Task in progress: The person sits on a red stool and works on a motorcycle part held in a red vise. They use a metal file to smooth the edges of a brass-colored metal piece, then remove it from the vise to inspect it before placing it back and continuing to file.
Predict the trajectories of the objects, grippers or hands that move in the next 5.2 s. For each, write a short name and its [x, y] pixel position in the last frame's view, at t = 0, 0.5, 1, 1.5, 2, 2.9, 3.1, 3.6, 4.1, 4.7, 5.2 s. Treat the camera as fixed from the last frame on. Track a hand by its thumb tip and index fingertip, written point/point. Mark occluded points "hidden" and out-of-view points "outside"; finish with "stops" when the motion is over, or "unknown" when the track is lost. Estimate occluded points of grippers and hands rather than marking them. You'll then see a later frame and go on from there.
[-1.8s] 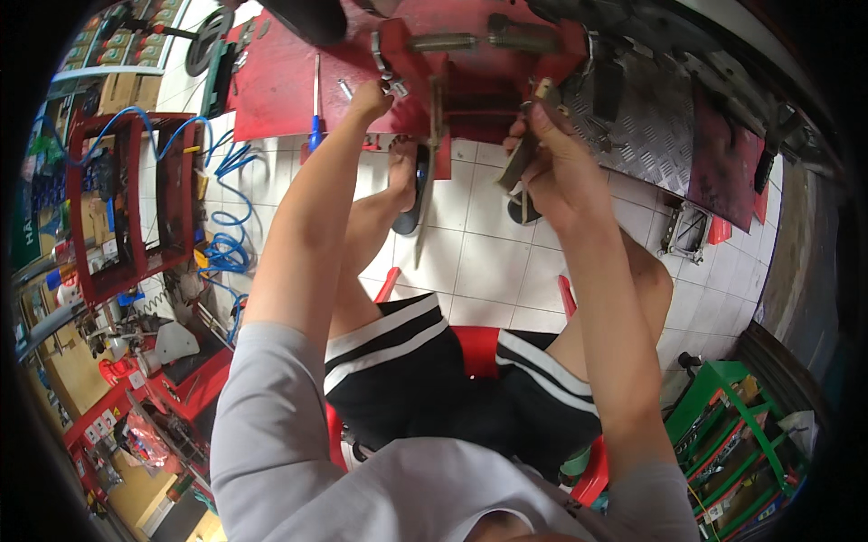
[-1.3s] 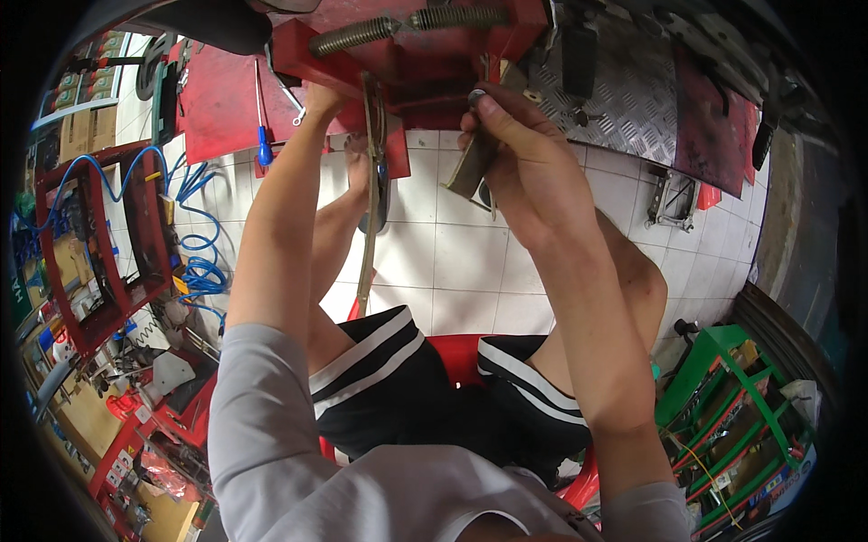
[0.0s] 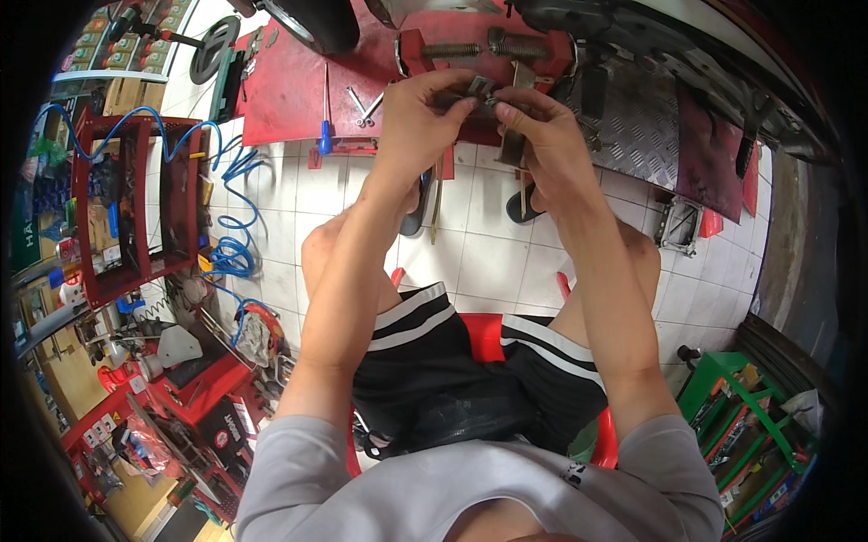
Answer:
brass-colored U-shaped metal bracket: [514, 138] [525, 149] [527, 123] [523, 104] [533, 94] [521, 101] [513, 98] [480, 104] [510, 105] [499, 100] [498, 99]
small grey T-shaped metal piece: [479, 89] [496, 100] [463, 99] [500, 126] [503, 119] [484, 106] [475, 100] hidden hidden hidden hidden
short silver bolt: [491, 100] [502, 99] [450, 77] [487, 113] [503, 115] [482, 101] [472, 96] hidden hidden hidden hidden
left hand: [472, 103]/[474, 74] [492, 110]/[492, 86] [457, 86]/[455, 68] [488, 126]/[491, 104] [491, 119]/[491, 100] [472, 107]/[469, 91] [465, 102]/[464, 88] [465, 107]/[463, 95] [484, 114]/[490, 98] [478, 110]/[479, 107] [477, 113]/[482, 98]
right hand: [498, 110]/[494, 99] [507, 109]/[509, 99] [542, 103]/[528, 93] [527, 108]/[525, 97] [526, 107]/[528, 88] [510, 113]/[515, 93] [506, 117]/[510, 93] [487, 141]/[490, 112] [493, 127]/[494, 127] [483, 139]/[493, 97] [486, 134]/[490, 96]

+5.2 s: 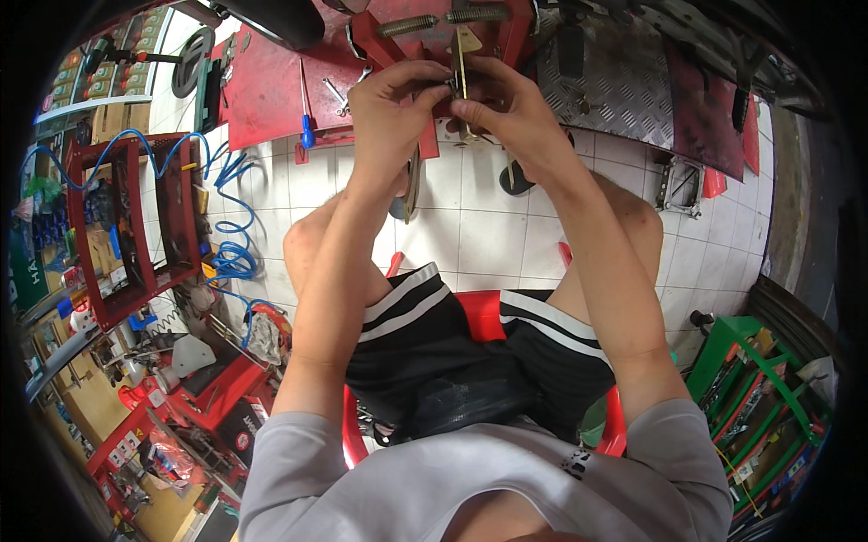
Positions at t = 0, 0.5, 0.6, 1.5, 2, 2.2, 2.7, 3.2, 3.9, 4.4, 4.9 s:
right hand: [452, 107]/[454, 68] [453, 104]/[456, 57] [452, 105]/[457, 57] [450, 111]/[458, 50] [446, 113]/[457, 51] stops

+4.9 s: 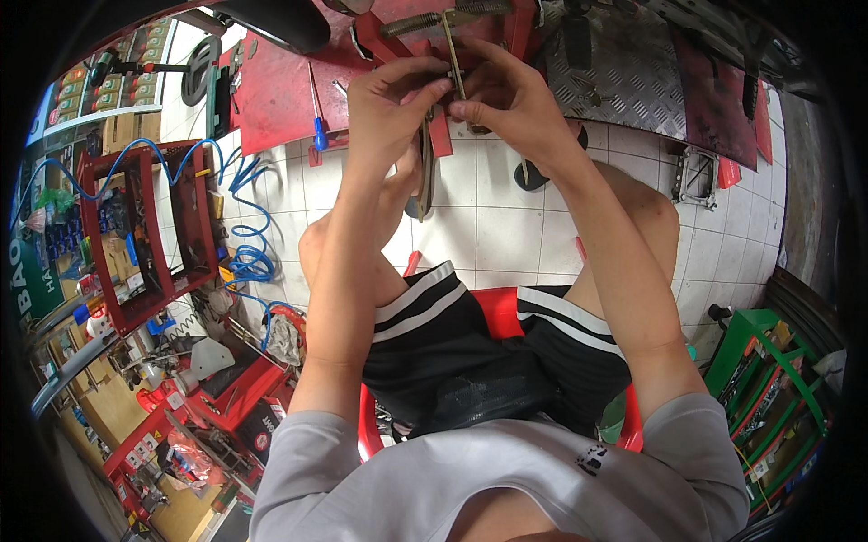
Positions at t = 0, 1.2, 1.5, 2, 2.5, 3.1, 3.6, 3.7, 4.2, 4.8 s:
brass-colored U-shaped metal bracket: [454, 61] [452, 63] [452, 63] [437, 81] [441, 82] [459, 90] [480, 89] [474, 93] [479, 119] [485, 140]
small grey T-shaped metal piece: hidden hidden hidden hidden hidden [471, 121] [499, 116] [495, 122] [487, 149] [509, 164]
left hand: [444, 81]/[445, 66] [445, 80]/[446, 71] [444, 81]/[447, 74] [444, 99]/[448, 93] [455, 107]/[459, 96] [437, 80]/[433, 79] [449, 65]/[462, 93] [451, 68]/[462, 97] [445, 71]/[454, 101] [472, 132]/[464, 122]
right hand: [454, 112]/[457, 46] [454, 114]/[455, 49] [455, 114]/[457, 51] [466, 123]/[446, 69] [471, 131]/[445, 81] [486, 105]/[476, 92] [498, 60]/[499, 71] [486, 69]/[488, 83] [468, 134]/[473, 120] [500, 148]/[497, 135]

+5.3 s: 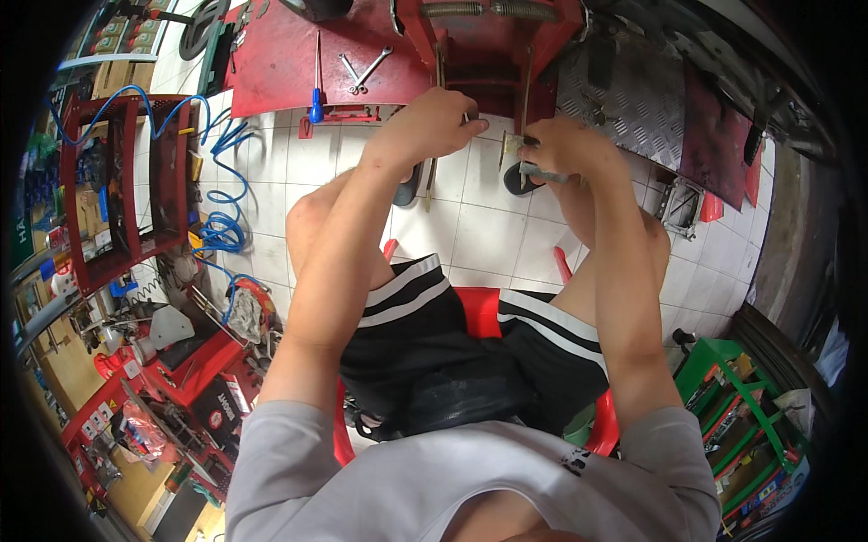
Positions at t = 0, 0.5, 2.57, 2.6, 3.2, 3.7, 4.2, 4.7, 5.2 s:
brass-colored U-shaped metal bracket: [518, 145] [530, 141] [507, 187] [507, 186] [514, 187] [520, 184] [505, 187] [482, 180] [500, 190]
small grey T-shaped metal piece: [541, 171] [551, 169] [498, 212] [497, 212] [505, 209] [512, 206] [512, 203] [522, 193] [524, 222]
left hand: [485, 124]/[472, 119] [477, 100]/[471, 99] [542, 110]/[545, 105] [540, 110]/[543, 105] [574, 115]/[578, 102] [577, 113]/[579, 104] [576, 131]/[583, 124] [377, 145]/[377, 135] [411, 172]/[405, 165]
right hand: [526, 154]/[534, 147] [536, 146]/[537, 138] [461, 247]/[439, 223] [461, 249]/[439, 224] [467, 251]/[441, 223] [469, 247]/[441, 218] [463, 232]/[437, 204] [487, 191]/[495, 178] [500, 202]/[505, 182]

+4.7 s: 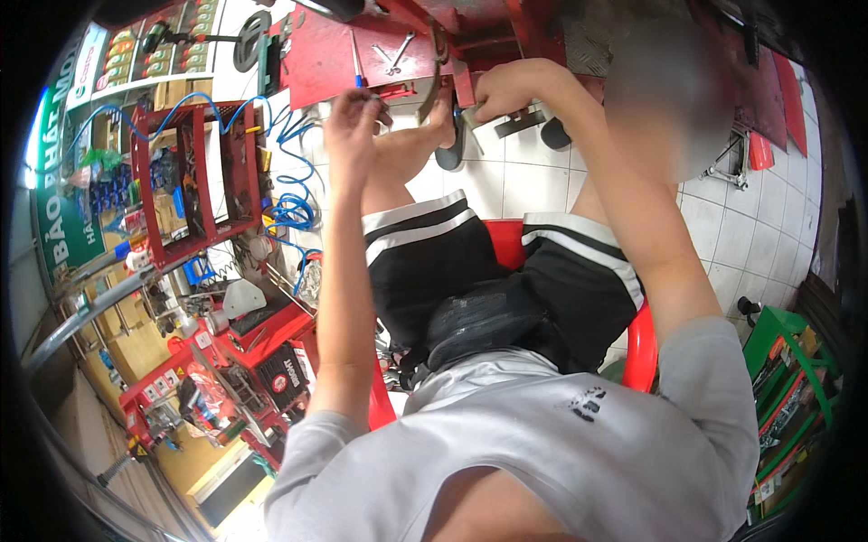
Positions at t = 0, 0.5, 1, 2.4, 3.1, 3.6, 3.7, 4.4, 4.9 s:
brass-colored U-shaped metal bracket: [480, 117] [487, 117] [522, 132] [522, 115] [497, 115] [477, 94] [479, 96] [467, 109] [451, 109]
small grey T-shaped metal piece: [519, 123] [518, 143] [549, 162] [536, 140] [511, 137] [500, 119] [501, 120] [493, 130] [480, 129]
left hand: [380, 98]/[380, 92] [413, 116]/[408, 112] [417, 98]/[411, 95] [419, 104]/[413, 101] [413, 113]/[418, 110] [416, 109]/[421, 107] [415, 110]/[420, 108] [417, 112]/[421, 109] [423, 97]/[424, 90]
right hand: [482, 123]/[495, 116] [485, 123]/[496, 112] [518, 137]/[527, 131] [520, 115]/[518, 96] [505, 119]/[501, 106] [485, 98]/[480, 82] [485, 97]/[478, 81] [468, 111]/[470, 95] [440, 86]/[443, 77]

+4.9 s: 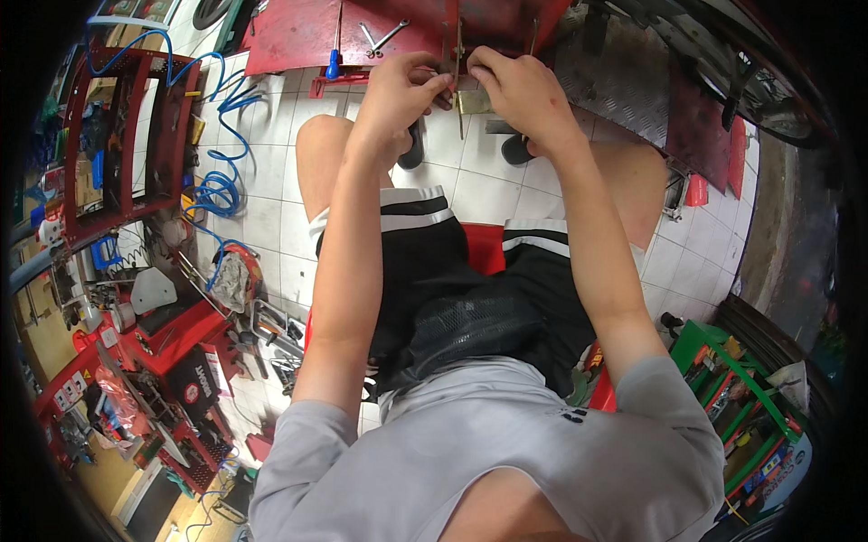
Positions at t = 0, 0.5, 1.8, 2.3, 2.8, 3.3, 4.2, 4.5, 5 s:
brass-colored U-shaped metal bracket: [476, 100] [472, 104] [472, 103] [494, 108] [505, 105] [514, 93] stops
small grey T-shaped metal piece: [500, 127] [495, 129] [493, 134] [507, 133] [509, 126] [516, 111] stops
short silver bolt: hidden hidden hidden [513, 112] [509, 104] [517, 92] stops
left hand: [450, 79]/[447, 73] [455, 77]/[450, 70] [461, 120]/[446, 104] [459, 116]/[450, 111] [460, 112]/[450, 109] stops
right hand: [475, 74]/[477, 66] [470, 78]/[469, 66] [480, 76]/[482, 68] [504, 62]/[503, 57] [596, 100]/[595, 92] [487, 120]/[488, 106] [481, 111]/[489, 90] stops

